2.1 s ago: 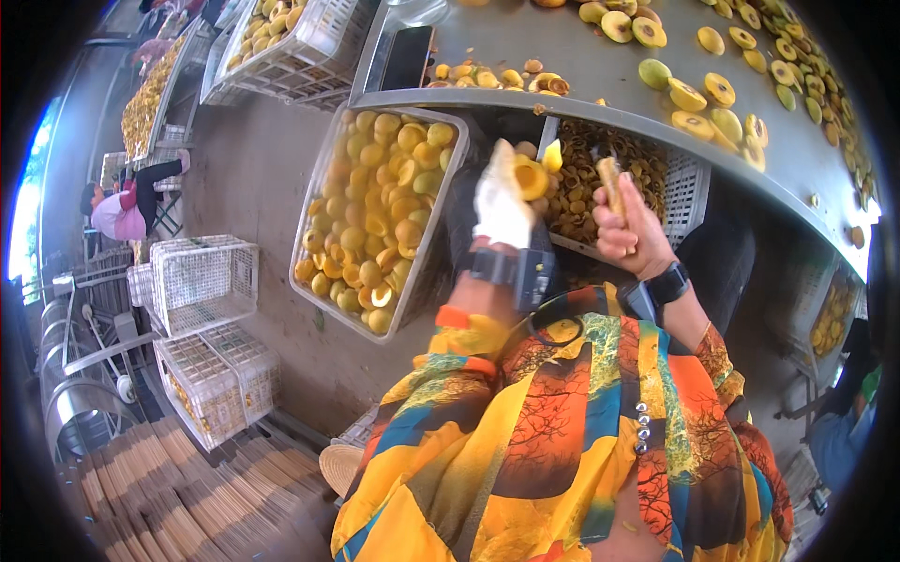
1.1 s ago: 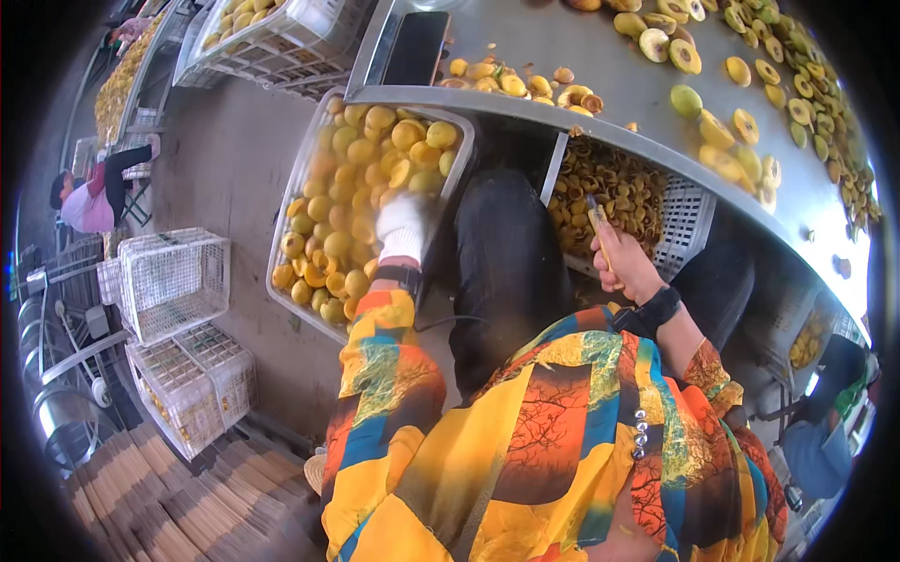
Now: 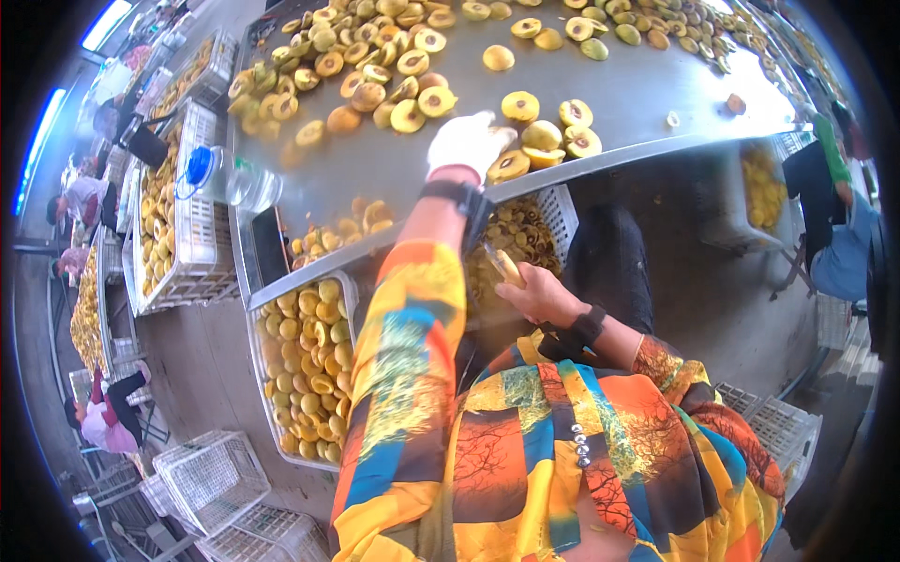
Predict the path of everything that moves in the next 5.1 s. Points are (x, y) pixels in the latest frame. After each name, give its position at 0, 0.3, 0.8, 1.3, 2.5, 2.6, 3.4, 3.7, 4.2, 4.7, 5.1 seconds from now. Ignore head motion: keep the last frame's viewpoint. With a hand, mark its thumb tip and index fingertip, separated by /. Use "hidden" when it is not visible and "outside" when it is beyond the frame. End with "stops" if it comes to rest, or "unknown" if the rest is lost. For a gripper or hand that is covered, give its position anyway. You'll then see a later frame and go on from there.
wooden-handled pitting knife: (503, 263) (560, 207) (492, 200) (468, 252) (468, 288) (467, 288) (468, 301) (466, 300) (480, 280) (507, 272) (505, 259)
yellow peach half: (490, 137) (486, 135) (475, 246) (453, 254) (446, 273) (446, 275) (457, 277) (450, 278) (411, 274) (303, 393) hidden
left hand: (508, 134)/(488, 127) (501, 142)/(483, 132) (425, 212)/(461, 213) (413, 232)/(432, 219) (418, 241)/(441, 238) (426, 240)/(441, 239) (439, 243)/(464, 247) (426, 243)/(458, 246) (373, 265)/(410, 245) (312, 376)/(307, 371) (278, 325)/(273, 331)
right hand: (498, 288)/(515, 291) (547, 226)/(549, 227) (485, 215)/(481, 222) (478, 271)/(495, 271) (473, 282)/(469, 315) (470, 285)/(467, 316) (473, 288)/(469, 321) (469, 286)/(464, 321) (481, 284)/(493, 293) (502, 278)/(515, 284) (501, 271)/(515, 275)

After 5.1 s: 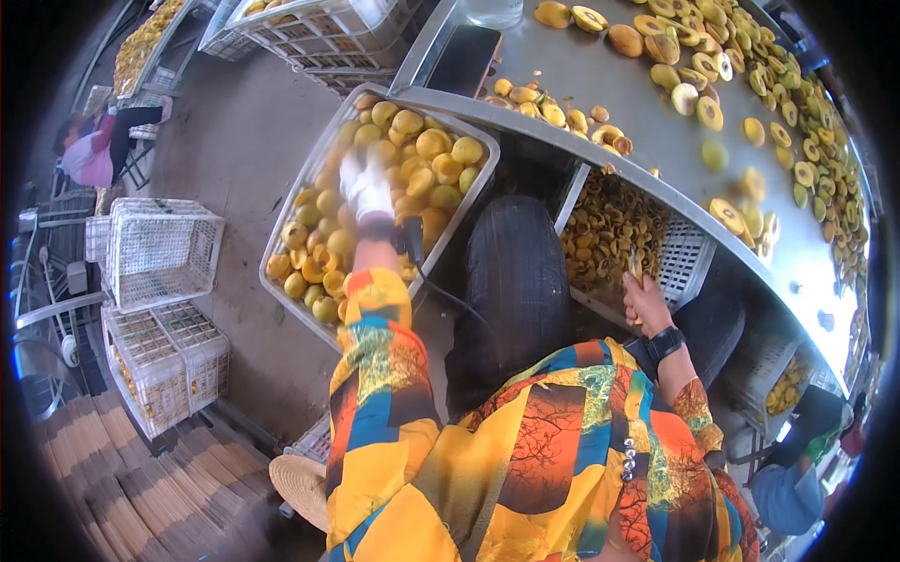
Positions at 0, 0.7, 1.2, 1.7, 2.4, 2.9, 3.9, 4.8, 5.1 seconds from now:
wooden-handled pitting knife: (634, 267) (621, 254) (623, 252) hidden hidden hidden hidden hidden hidden
left hand: (380, 147)/(362, 149) (412, 162)/(399, 150) (407, 182)/(401, 174) (426, 178)/(420, 180) (462, 166)/(445, 161) (459, 174)/(446, 165) (436, 171)/(412, 166) (418, 162)/(396, 150) (414, 161)/(395, 146)
right hand: (625, 274)/(628, 286) (613, 264)/(620, 279) (615, 266)/(621, 282) (613, 267)/(622, 282) (612, 267)/(617, 281) (612, 291)/(612, 269) (603, 268)/(606, 272) (601, 271)/(609, 278) (604, 273)/(612, 282)

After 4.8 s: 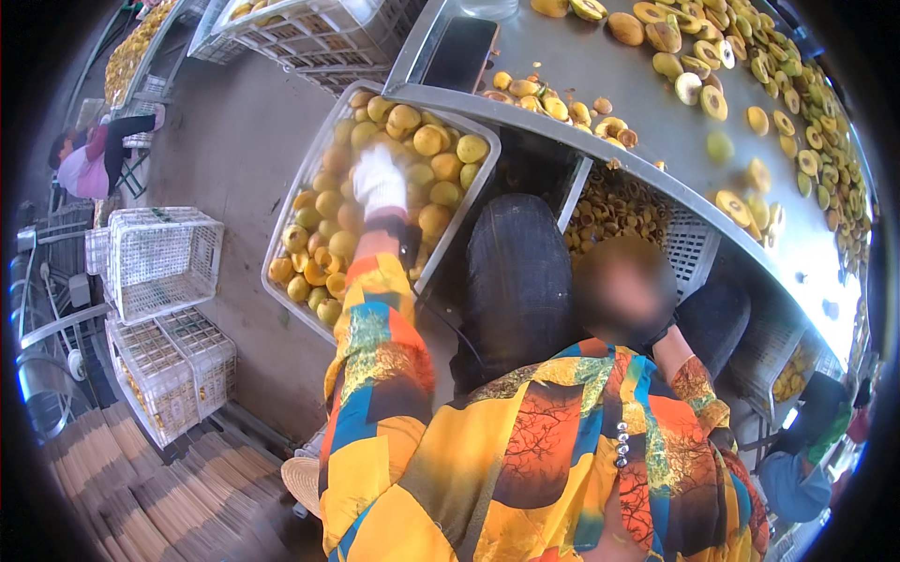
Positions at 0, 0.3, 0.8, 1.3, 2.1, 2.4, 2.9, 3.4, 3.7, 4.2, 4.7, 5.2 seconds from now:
wooden-handled pitting knife: hidden hidden (614, 262) (709, 206) (701, 196) (662, 234) (633, 265) (637, 265) (628, 272) (637, 260) (638, 264) (632, 267)
yellow peach half: (758, 176) (758, 176) (758, 176) (758, 176) (681, 210) (617, 244) (631, 259) (641, 261) (638, 268) (638, 252) (655, 257) (646, 257)
left hand: (417, 159)/(394, 147) (413, 158)/(393, 143) (410, 154)/(391, 150) (449, 148)/(433, 127) (629, 193)/(653, 211) (595, 193)/(625, 208) (619, 215)/(634, 217) (634, 223)/(641, 214) (640, 217)/(649, 232) (630, 206)/(642, 210) (655, 216)/(657, 221) (653, 216)/(649, 213)
right hand: (607, 263)/(615, 270) (609, 265)/(618, 273) (608, 282)/(616, 267) (704, 221)/(715, 221) (672, 223)/(688, 179) (647, 261)/(664, 234) (630, 288)/(641, 292) (631, 292)/(640, 296) (620, 302)/(636, 300) (635, 287)/(642, 292) (632, 288)/(636, 293) (636, 281)/(618, 301)

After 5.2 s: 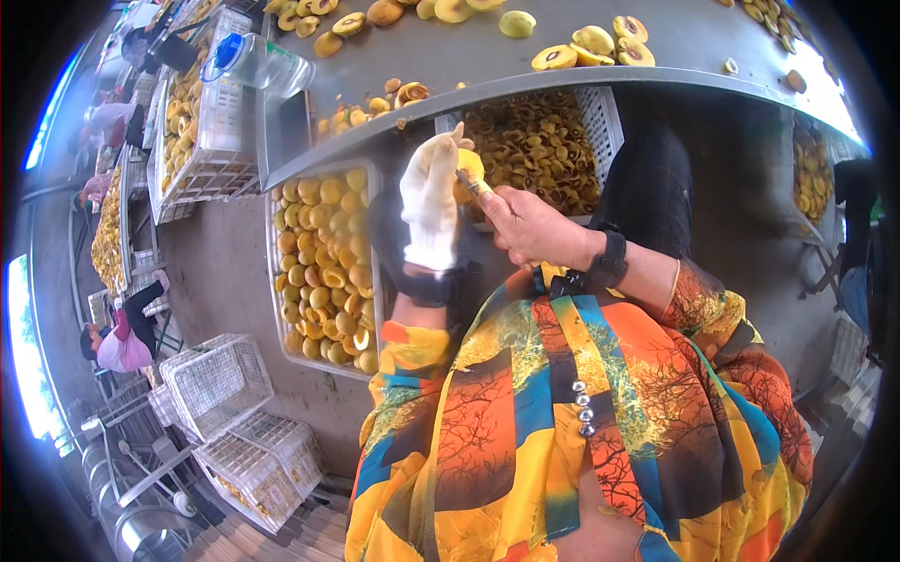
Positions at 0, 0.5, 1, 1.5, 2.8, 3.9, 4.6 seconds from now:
wooden-handled pitting knife: (475, 188) (477, 194) (470, 201) (482, 195) (520, 160) (510, 156) (499, 175)
yellow peach half: (467, 173) (469, 178) (455, 170) (470, 168) (349, 302) hidden hidden
left hand: (430, 141)/(460, 135) (452, 133)/(486, 145) (430, 137)/(453, 135) (472, 136)/(482, 145) (335, 308)/(347, 287) (329, 341)/(321, 341) (349, 341)/(349, 340)
right hand: (481, 197)/(494, 223) (481, 196)/(491, 229) (474, 186)/(475, 221) (488, 177)/(486, 211) (524, 165)/(535, 181) (511, 164)/(516, 160) (491, 179)/(496, 171)

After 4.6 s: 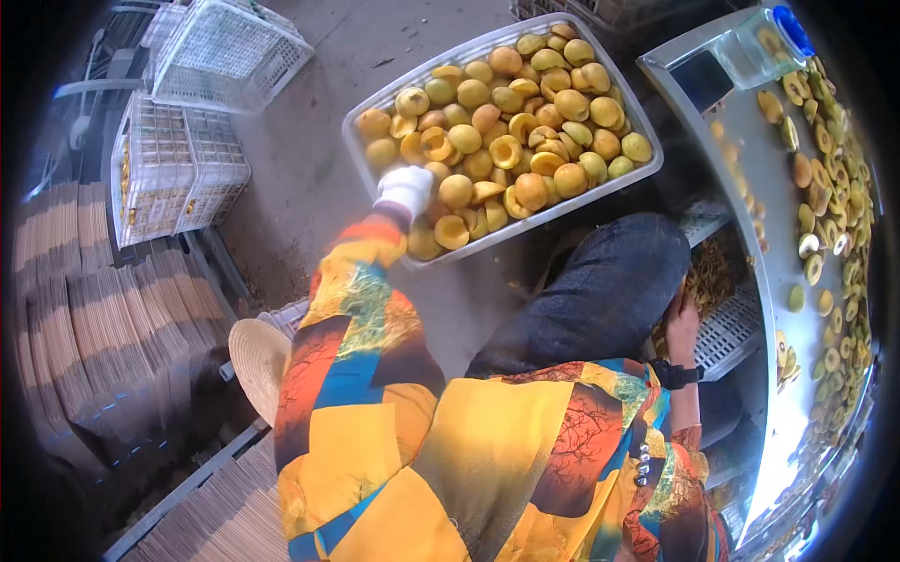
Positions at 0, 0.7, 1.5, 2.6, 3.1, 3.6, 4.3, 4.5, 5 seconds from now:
wooden-handled pitting knife: (681, 295) (672, 302) (672, 302) hidden hidden hidden (664, 316) (664, 320) (658, 320)
left hand: (423, 190)/(419, 186) (466, 229)/(450, 222) (430, 181)/(418, 177) (431, 136)/(405, 116) (443, 122)/(411, 115) (496, 129)/(474, 101) (509, 157)/(499, 127) (502, 161)/(493, 137) (483, 143)/(475, 141)
right hand: (678, 292)/(680, 288) (670, 298)/(672, 296) (668, 301)/(672, 301) (666, 308)/(667, 304) (666, 304)/(668, 303) (665, 321)/(672, 314) (656, 322)/(669, 315) (656, 324)/(668, 319) (652, 324)/(662, 323)

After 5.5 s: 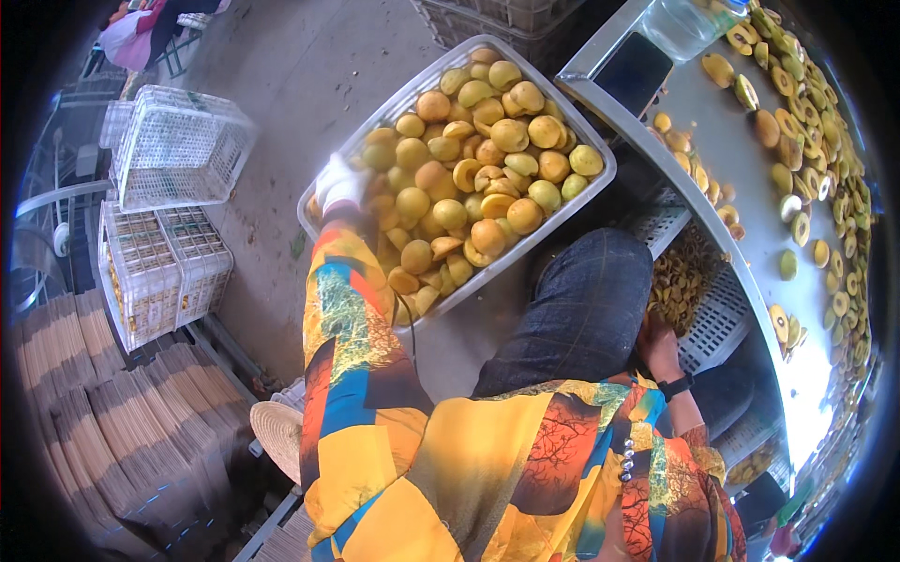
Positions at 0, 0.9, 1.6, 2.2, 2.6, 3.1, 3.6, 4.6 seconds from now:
yellow peach half: hidden (325, 174) (546, 226) (380, 291) (383, 284) hidden hidden hidden
left hand: (366, 159)/(344, 158) (338, 174)/(336, 168) (552, 237)/(536, 173) (357, 283)/(378, 274) (372, 277)/(376, 272) (428, 215)/(406, 211) (454, 193)/(423, 163) (460, 162)/(454, 158)
right hand: (638, 326)/(647, 317) (642, 320)/(646, 314) (660, 313)/(673, 295) (647, 316)/(656, 308) (649, 322)/(662, 316) (642, 332)/(657, 327) stops

